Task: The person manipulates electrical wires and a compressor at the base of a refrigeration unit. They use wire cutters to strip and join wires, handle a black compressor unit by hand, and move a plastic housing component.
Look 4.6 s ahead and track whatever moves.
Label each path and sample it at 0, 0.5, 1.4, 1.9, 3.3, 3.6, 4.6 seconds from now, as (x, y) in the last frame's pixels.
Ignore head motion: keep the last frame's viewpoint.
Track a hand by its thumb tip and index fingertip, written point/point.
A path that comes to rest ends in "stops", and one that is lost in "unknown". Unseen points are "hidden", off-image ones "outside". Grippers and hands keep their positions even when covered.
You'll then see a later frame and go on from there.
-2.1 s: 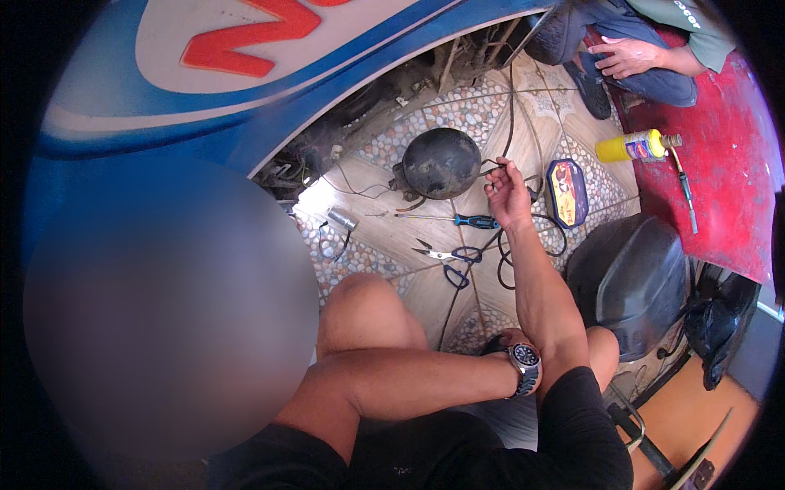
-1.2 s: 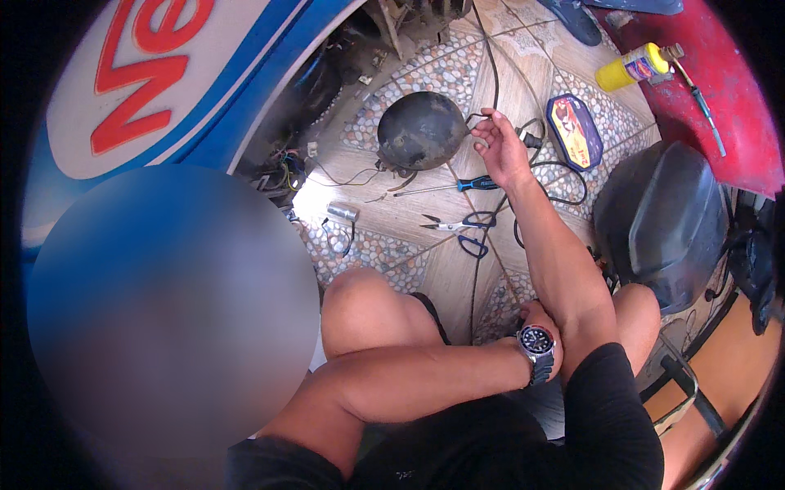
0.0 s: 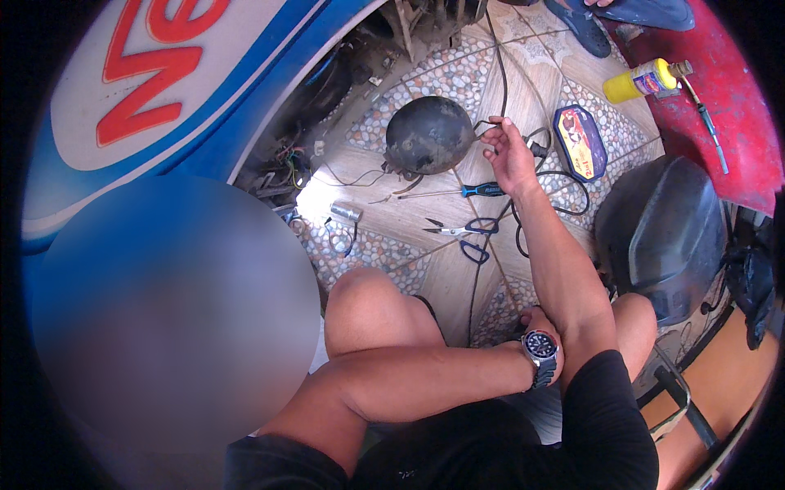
left hand: (543, 364)/(550, 342) (543, 362)/(549, 342) (542, 364)/(550, 344) (542, 366)/(547, 348) (544, 364)/(552, 344) (546, 364)/(553, 342) (522, 342)/(521, 337)

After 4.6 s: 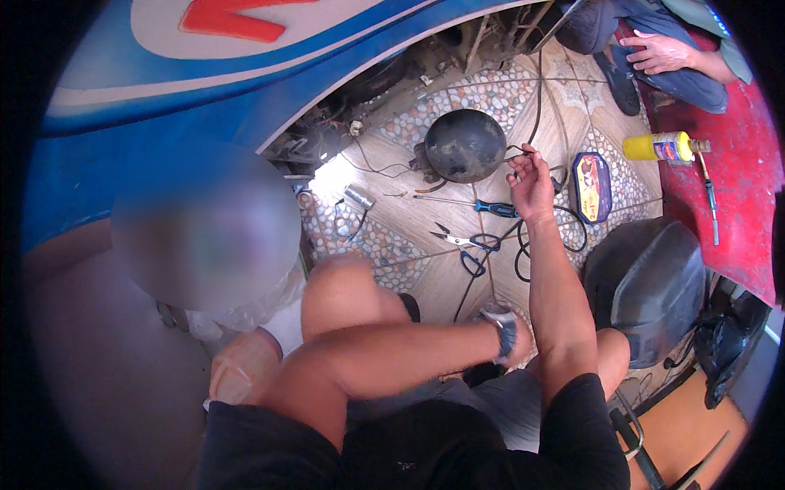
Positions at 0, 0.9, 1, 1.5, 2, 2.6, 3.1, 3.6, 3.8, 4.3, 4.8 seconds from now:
left hand: (503, 357)/(502, 352) (425, 210)/(410, 188) (427, 209)/(410, 188) (490, 308)/(490, 302) (516, 375)/(512, 373) (519, 374)/(521, 371) (523, 369)/(524, 366) (514, 377)/(517, 366) (527, 375)/(531, 364) (524, 369)/(530, 363) (513, 369)/(515, 365)

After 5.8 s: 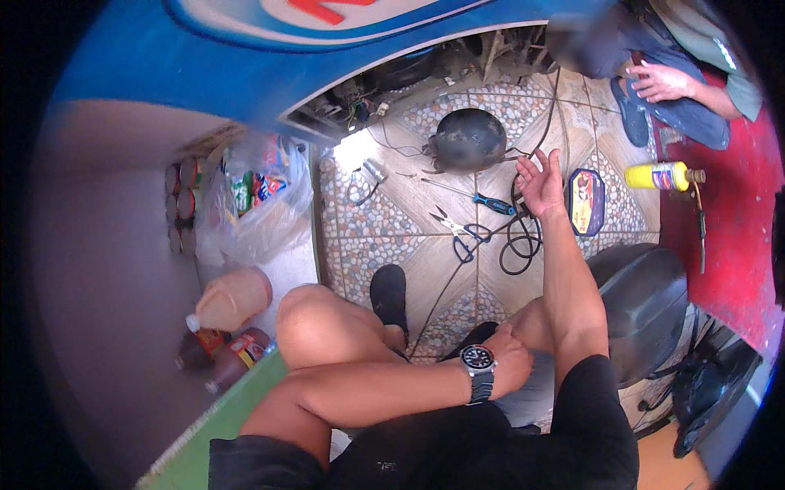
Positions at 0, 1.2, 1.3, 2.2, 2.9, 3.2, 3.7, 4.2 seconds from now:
left hand: (514, 372)/(512, 366) (333, 276)/(330, 271) (351, 275)/(347, 271) (407, 264)/(411, 264) (406, 261)/(411, 263) (406, 260)/(410, 263) (407, 259)/(412, 262) (444, 250)/(444, 248)
right hand: (557, 149)/(531, 150) (534, 146)/(515, 143) (533, 147)/(515, 144) (550, 145)/(521, 146) (538, 154)/(523, 147) (537, 154)/(522, 148) (582, 159)/(578, 161) (533, 215)/(543, 207)

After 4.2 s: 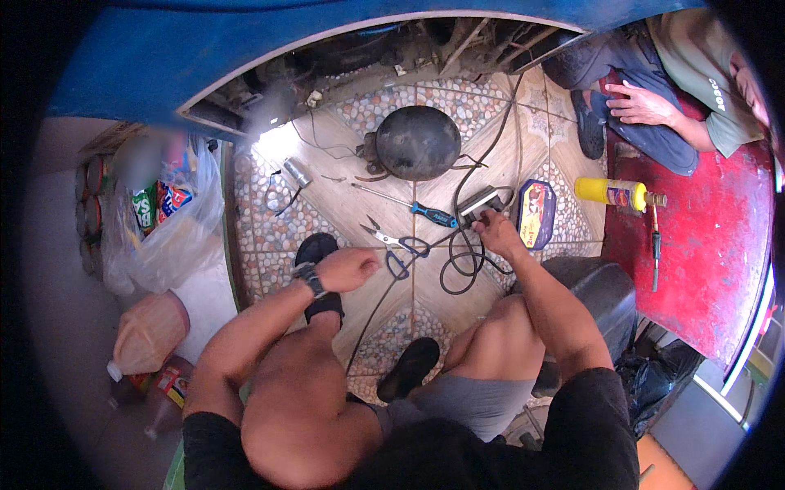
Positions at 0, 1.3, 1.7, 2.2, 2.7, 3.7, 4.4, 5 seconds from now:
black power cord with plug: (466, 258) (490, 285) (475, 286) (434, 273) (437, 269) (408, 272) stops
black and white power strip: (478, 202) (492, 184) (499, 178) (484, 193) stops
left hand: (377, 267)/(376, 264) (492, 190)/(472, 182) (508, 184)/(487, 183) (492, 214)/(476, 193) (324, 224)/(331, 226) (314, 118)/(310, 110) (310, 113)/(319, 110) (300, 108)/(310, 109)
right hand: (475, 225)/(485, 217) (489, 257)/(490, 252) (488, 269)/(487, 254) (457, 269)/(457, 243) (451, 261)/(458, 253) (327, 117)/(325, 118) (337, 107)/(338, 108) (311, 128)/(308, 131)

